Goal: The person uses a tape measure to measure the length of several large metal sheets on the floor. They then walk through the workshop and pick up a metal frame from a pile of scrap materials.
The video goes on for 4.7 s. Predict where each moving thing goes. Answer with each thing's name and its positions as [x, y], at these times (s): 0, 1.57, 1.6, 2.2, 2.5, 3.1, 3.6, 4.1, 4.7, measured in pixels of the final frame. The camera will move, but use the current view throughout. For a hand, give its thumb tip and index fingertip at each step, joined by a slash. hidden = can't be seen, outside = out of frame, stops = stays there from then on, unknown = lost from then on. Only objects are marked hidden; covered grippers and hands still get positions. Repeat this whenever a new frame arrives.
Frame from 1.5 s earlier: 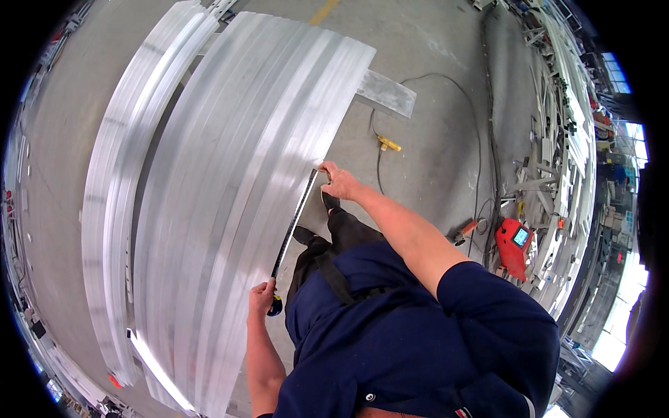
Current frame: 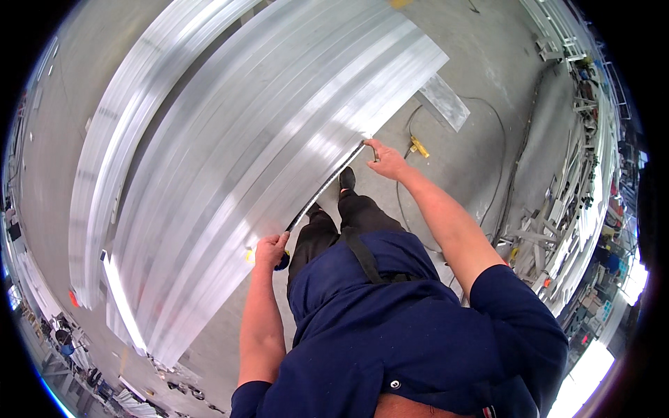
blue and yellow tape measure: [281, 260] [303, 260] [302, 260] [210, 237] [188, 233] [287, 231] [385, 209] [465, 190] [519, 180]
left hand: [287, 234]/[281, 249] [320, 238]/[310, 244] [320, 238]/[310, 244] [223, 211]/[214, 219] [168, 214]/[180, 227] [303, 222]/[294, 220] [376, 202]/[366, 202] [474, 190]/[462, 192] [522, 186]/[515, 184]
right hand: [369, 163]/[367, 142] [376, 162]/[367, 146] [375, 162]/[367, 146] [364, 152]/[367, 140] [361, 154]/[365, 140] [413, 242]/[418, 235] [426, 259]/[424, 257] [470, 258]/[467, 256] [500, 254]/[494, 253]

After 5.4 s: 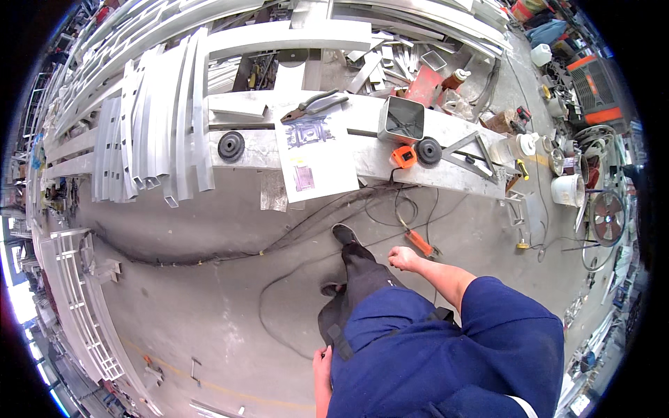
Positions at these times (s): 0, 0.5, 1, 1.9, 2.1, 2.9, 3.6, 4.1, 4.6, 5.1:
blue and yellow tape measure: [325, 352] [312, 343] [315, 344] [316, 344] [316, 343] [317, 341] [319, 344] [331, 334] [355, 347] [372, 360]
thin metal scribing pen: hidden hidden hidden hidden hidden [335, 208] [320, 144] hidden hidden hidden
left hand: [330, 347]/[327, 348] [320, 336]/[313, 338] [324, 337]/[317, 339] [324, 338]/[317, 338] [323, 338]/[317, 339] [325, 337]/[319, 337] [327, 339]/[322, 339] [340, 329]/[329, 328] [364, 341]/[348, 344] [378, 353]/[363, 355]
right hand: [392, 260]/[389, 260] [383, 252]/[382, 253] [383, 249]/[381, 250] [378, 248]/[376, 251] [376, 247]/[375, 249] [332, 206]/[342, 218] [305, 149]/[317, 132] [321, 286]/[325, 287] [357, 342]/[354, 337] [369, 357]/[360, 354]

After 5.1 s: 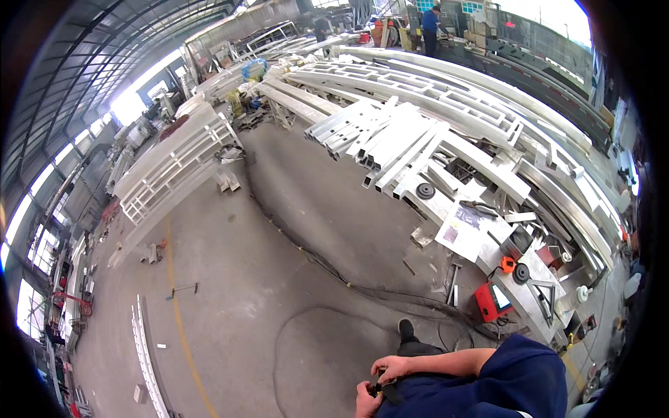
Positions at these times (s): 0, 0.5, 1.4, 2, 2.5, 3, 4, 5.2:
blue and yellow tape measure: [373, 390] [351, 394] [354, 414] [304, 402] [227, 384] [162, 356] [124, 332] [93, 310]
left hand: [382, 390]/[367, 384] [352, 400]/[354, 401] [352, 410]/[352, 412] [286, 393]/[294, 395] [221, 380]/[228, 382] [159, 350]/[164, 352] [122, 330]/[124, 332] [93, 307]/[95, 309]
right hand: [380, 381]/[374, 374] [370, 308]/[372, 307] [344, 307]/[348, 308] [262, 296]/[267, 295] [201, 290]/[206, 290] [158, 279]/[162, 279] [114, 281]/[116, 281] [102, 267]/[102, 268]

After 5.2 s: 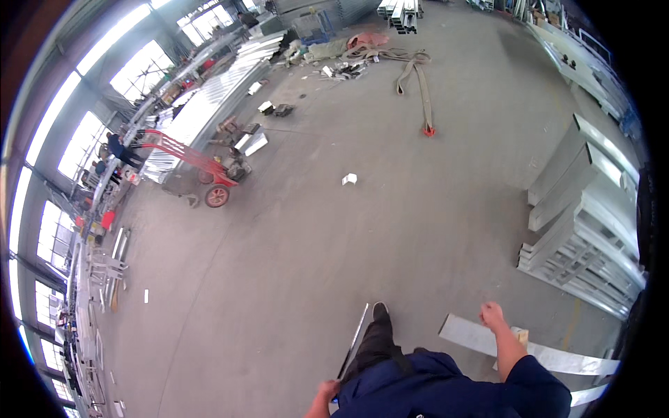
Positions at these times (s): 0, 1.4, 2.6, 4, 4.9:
blue and yellow tape measure: [336, 395] [416, 113] [441, 51] [458, 18] [460, 12]
left hand: [339, 380]/[338, 383] [418, 106]/[416, 113] [442, 50]/[440, 52] [455, 16]/[455, 17] [461, 12]/[460, 12]
right hand: [482, 308]/[481, 314] [508, 125]/[511, 130] [503, 65]/[503, 66] [481, 24]/[482, 26] [485, 18]/[486, 19]

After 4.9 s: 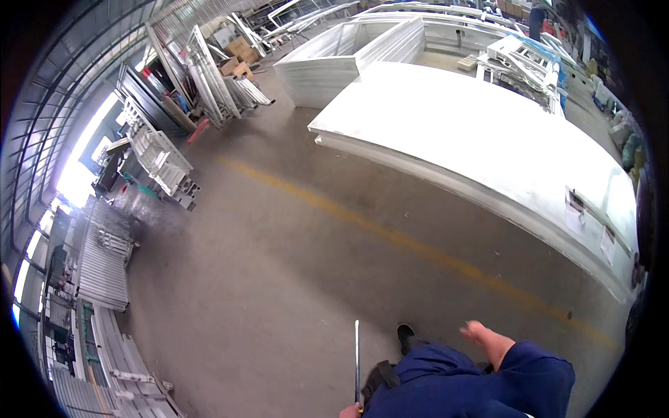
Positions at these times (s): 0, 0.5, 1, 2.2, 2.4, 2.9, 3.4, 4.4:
blue and yellow tape measure: [361, 410] [298, 301] [251, 209] [266, 97] [266, 84] [272, 79] [270, 77] [276, 64]
left hand: [358, 402]/[356, 406] [296, 298]/[297, 303] [253, 201]/[252, 209] [267, 95]/[268, 98] [268, 82]/[269, 83] [275, 77]/[274, 80] [269, 77]/[268, 78] [275, 64]/[274, 66]
right hand: [464, 335]/[469, 332] [364, 200]/[370, 202] [320, 160]/[324, 163] [292, 64]/[292, 62] [288, 59]/[289, 57] [295, 59]/[300, 57] [301, 58]/[302, 62] [312, 49]/[314, 49]

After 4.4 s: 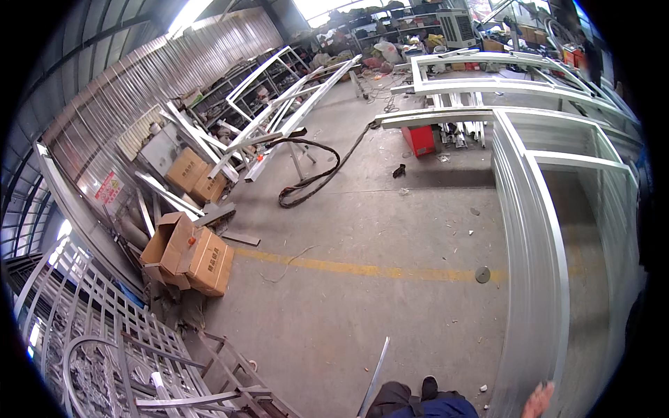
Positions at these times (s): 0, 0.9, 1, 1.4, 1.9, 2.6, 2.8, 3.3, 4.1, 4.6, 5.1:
blue and yellow tape measure: [364, 408] [322, 287] [314, 274] [278, 239] [241, 235] [214, 221] [212, 219] [201, 216] [189, 201] [197, 186] [206, 174]
thin metal scribing pen: hidden hidden hidden hidden [278, 174] [230, 171] [229, 171] [217, 174] [214, 173] [212, 173] hidden
left hand: [364, 417]/outside [320, 297]/[323, 304] [311, 284]/[315, 290] [280, 245]/[285, 249] [245, 234]/[247, 237] [214, 220]/[216, 221] [212, 217]/[214, 219] [201, 214]/[202, 216] [190, 199]/[190, 201] [199, 184]/[199, 186] [209, 171]/[209, 174]
right hand: [541, 385]/[545, 381] [439, 256]/[440, 261] [428, 250]/[430, 254] [329, 184]/[331, 183] [276, 178]/[277, 175] [229, 175]/[228, 172] [227, 175]/[227, 172] [216, 177]/[217, 175] [209, 178]/[209, 177] [210, 175]/[211, 174] [218, 160]/[221, 163]

